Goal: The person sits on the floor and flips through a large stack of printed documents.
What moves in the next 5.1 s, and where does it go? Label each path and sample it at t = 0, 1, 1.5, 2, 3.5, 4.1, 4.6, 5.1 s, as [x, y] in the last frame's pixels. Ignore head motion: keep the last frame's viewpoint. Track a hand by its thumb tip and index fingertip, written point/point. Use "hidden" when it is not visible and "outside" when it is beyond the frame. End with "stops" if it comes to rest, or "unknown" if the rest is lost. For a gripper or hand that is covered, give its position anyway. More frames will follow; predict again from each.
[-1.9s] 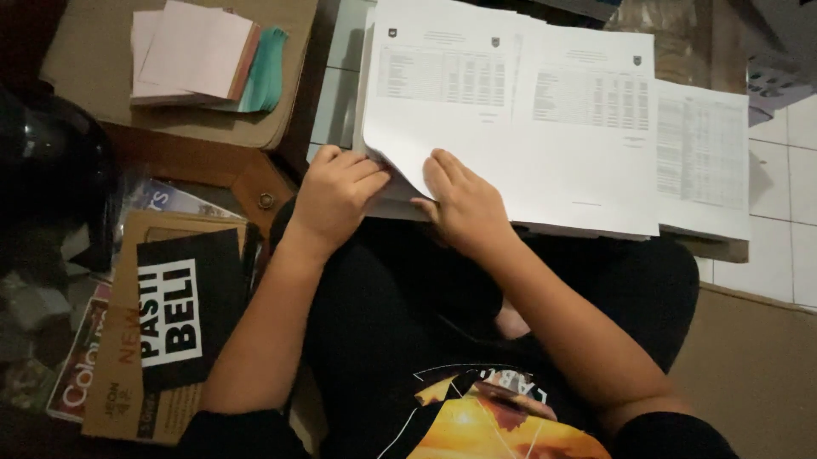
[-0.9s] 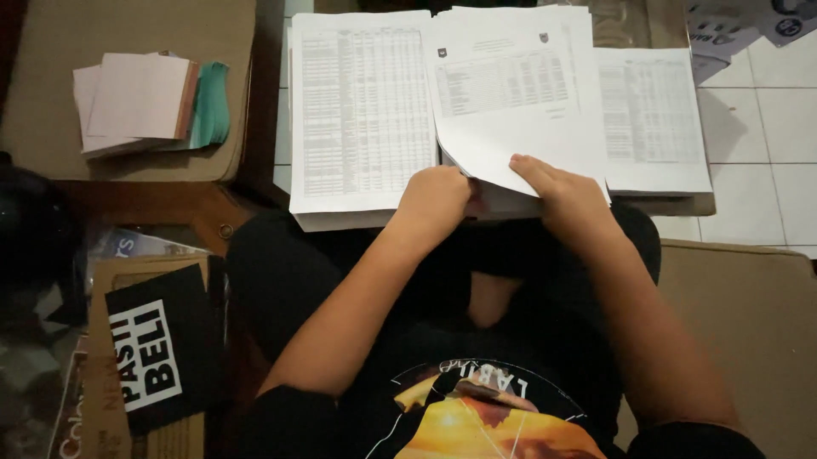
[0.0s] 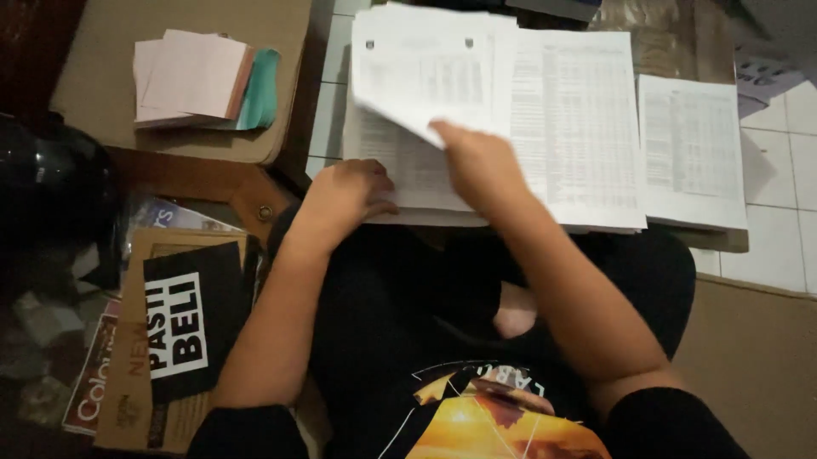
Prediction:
sheaf of white printed pages with two crests: [431, 83] [503, 72] [547, 132] [556, 151] [578, 107] [589, 99] [553, 123] [558, 125]
left hand: [395, 207]/[386, 190] [379, 81]/[298, 39] [441, 134]/[425, 105] [453, 126]/[422, 80] [446, 136]/[433, 87] [472, 144]/[490, 104] [446, 139]/[414, 106] [443, 133]/[431, 87]
right hand: [451, 143]/[432, 126] [576, 107]/[574, 109] [627, 152]/[663, 126] [653, 161]/[669, 125] [671, 155]/[702, 119] [623, 164]/[635, 139] [631, 158]/[663, 133] [654, 160]/[682, 127]

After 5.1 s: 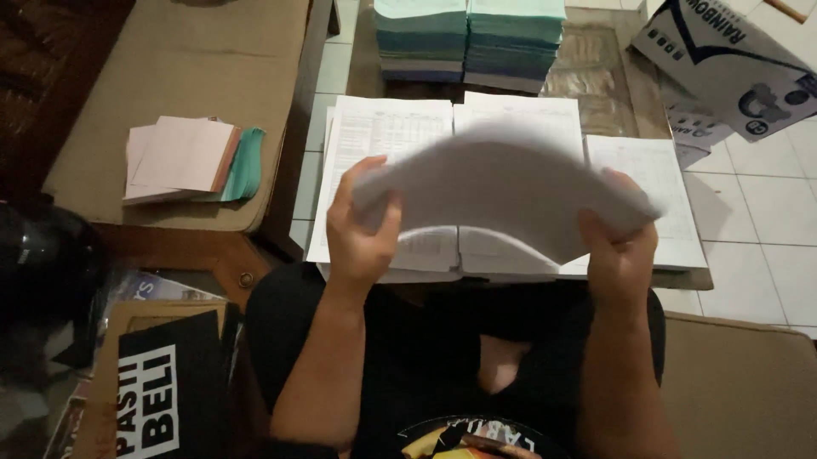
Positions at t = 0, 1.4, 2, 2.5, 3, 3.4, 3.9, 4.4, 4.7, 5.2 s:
sheaf of white printed pages with two crests: [498, 185] [489, 198] [499, 161] [494, 173] [493, 179] [490, 179] [470, 211] [492, 202] [482, 210] [460, 210]
left hand: [399, 196]/[384, 159] [372, 190]/[337, 154] [377, 185]/[380, 171] [391, 187]/[395, 165] [381, 191]/[378, 169] [375, 201]/[379, 178] [346, 200]/[380, 177] [389, 197]/[375, 160] [381, 197]/[365, 167] [378, 195]/[379, 171]
right hand: [587, 209]/[606, 180] [605, 216]/[653, 172] [588, 207]/[599, 183] [577, 206]/[580, 180] [585, 220]/[598, 188] [572, 222]/[576, 194] [580, 220]/[558, 211] [590, 223]/[590, 196] [579, 219]/[581, 195] [474, 183]/[462, 98]

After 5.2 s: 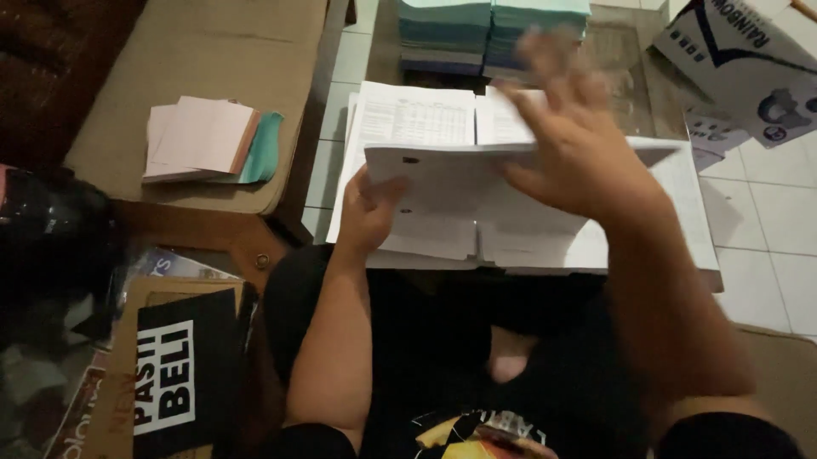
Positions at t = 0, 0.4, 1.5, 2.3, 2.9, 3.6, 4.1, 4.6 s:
sheaf of white printed pages with two crests: [485, 198] [467, 102] [467, 112] [454, 116] [449, 127] [456, 119] [450, 134] [445, 115]
left hand: [405, 179]/[406, 156] [397, 162]/[341, 135] [384, 159]/[387, 142] [375, 156]/[376, 137] [380, 154]/[381, 137] [377, 162]/[371, 140] [372, 161]/[357, 142] [382, 186]/[377, 163]
right hand: [502, 170]/[497, 84] [546, 106]/[551, 112] [520, 165]/[523, 132] [505, 169]/[504, 137] [493, 169]/[488, 144] [501, 164]/[499, 133] [494, 177]/[494, 146] [486, 197]/[483, 172]

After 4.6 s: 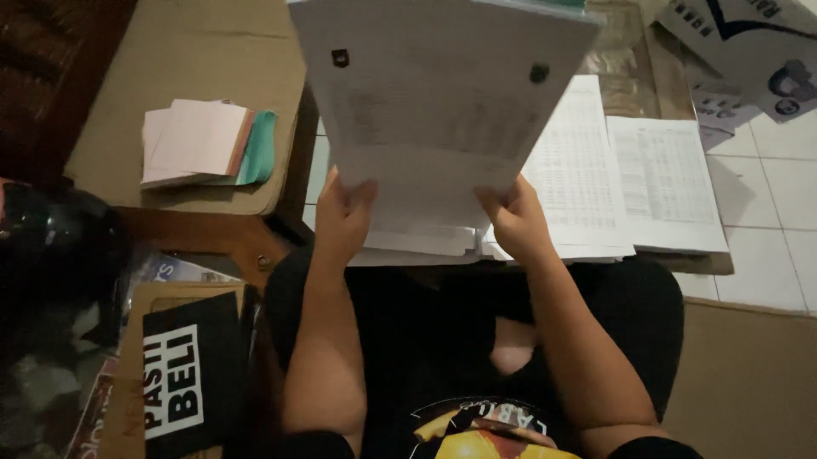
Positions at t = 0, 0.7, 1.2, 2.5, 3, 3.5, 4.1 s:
sheaf of white printed pages with two crests: [434, 108] [719, 227] [791, 238] [672, 175] [668, 174] stops
left hand: [373, 184]/[368, 161] [614, 273]/[610, 252] [664, 225]/[674, 232] [634, 190]/[616, 194] [636, 192]/[616, 195] [639, 189]/[614, 195] [647, 211]/[609, 206]
right hand: [481, 190]/[477, 164] [752, 297]/[740, 282] outside [713, 200]/[705, 189] [711, 198]/[703, 193] [748, 197]/[744, 197] [728, 216]/[720, 209]

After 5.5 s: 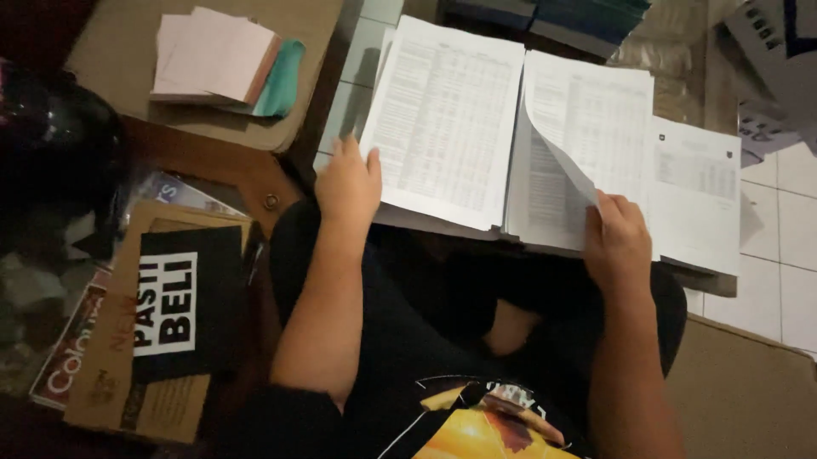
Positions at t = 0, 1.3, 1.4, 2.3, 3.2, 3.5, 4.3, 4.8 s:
sheaf of white pages with dense tables: [585, 134] [523, 98] [618, 111] [586, 144] [575, 117] [474, 84] [777, 129] [590, 147]
left hand: [377, 154]/[351, 138] [509, 183]/[520, 177] [550, 213]/[547, 206] [521, 231]/[526, 221] [414, 206]/[405, 190] [397, 205]/[400, 198] [568, 251]/[548, 225] [547, 237]/[535, 231]
right hand: [595, 205]/[591, 195] [576, 151]/[568, 157] [664, 149]/[654, 144] [600, 235]/[575, 202] [604, 186]/[591, 176] [480, 160]/[467, 138] [798, 167]/[777, 143] [613, 235]/[594, 210]

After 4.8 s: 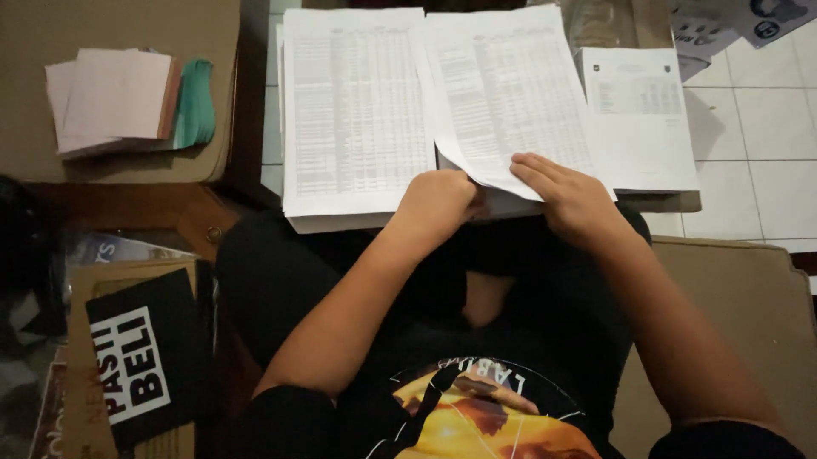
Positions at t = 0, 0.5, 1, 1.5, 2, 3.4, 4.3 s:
sheaf of white pages with dense tables: [508, 102] [498, 90] [424, 58] [354, 118] [350, 117] [492, 90] [344, 94]
left hand: [477, 207]/[464, 204] [475, 174]/[471, 172] [346, 224]/[340, 197] [332, 237]/[324, 221] [314, 224]/[314, 222] [404, 194]/[402, 177] [318, 167]/[317, 148]
right hand: [539, 191]/[516, 169] [540, 188]/[517, 158] [468, 128]/[453, 101] [372, 195]/[358, 185] [365, 204]/[349, 188] [560, 168]/[549, 141] [394, 170]/[388, 157]

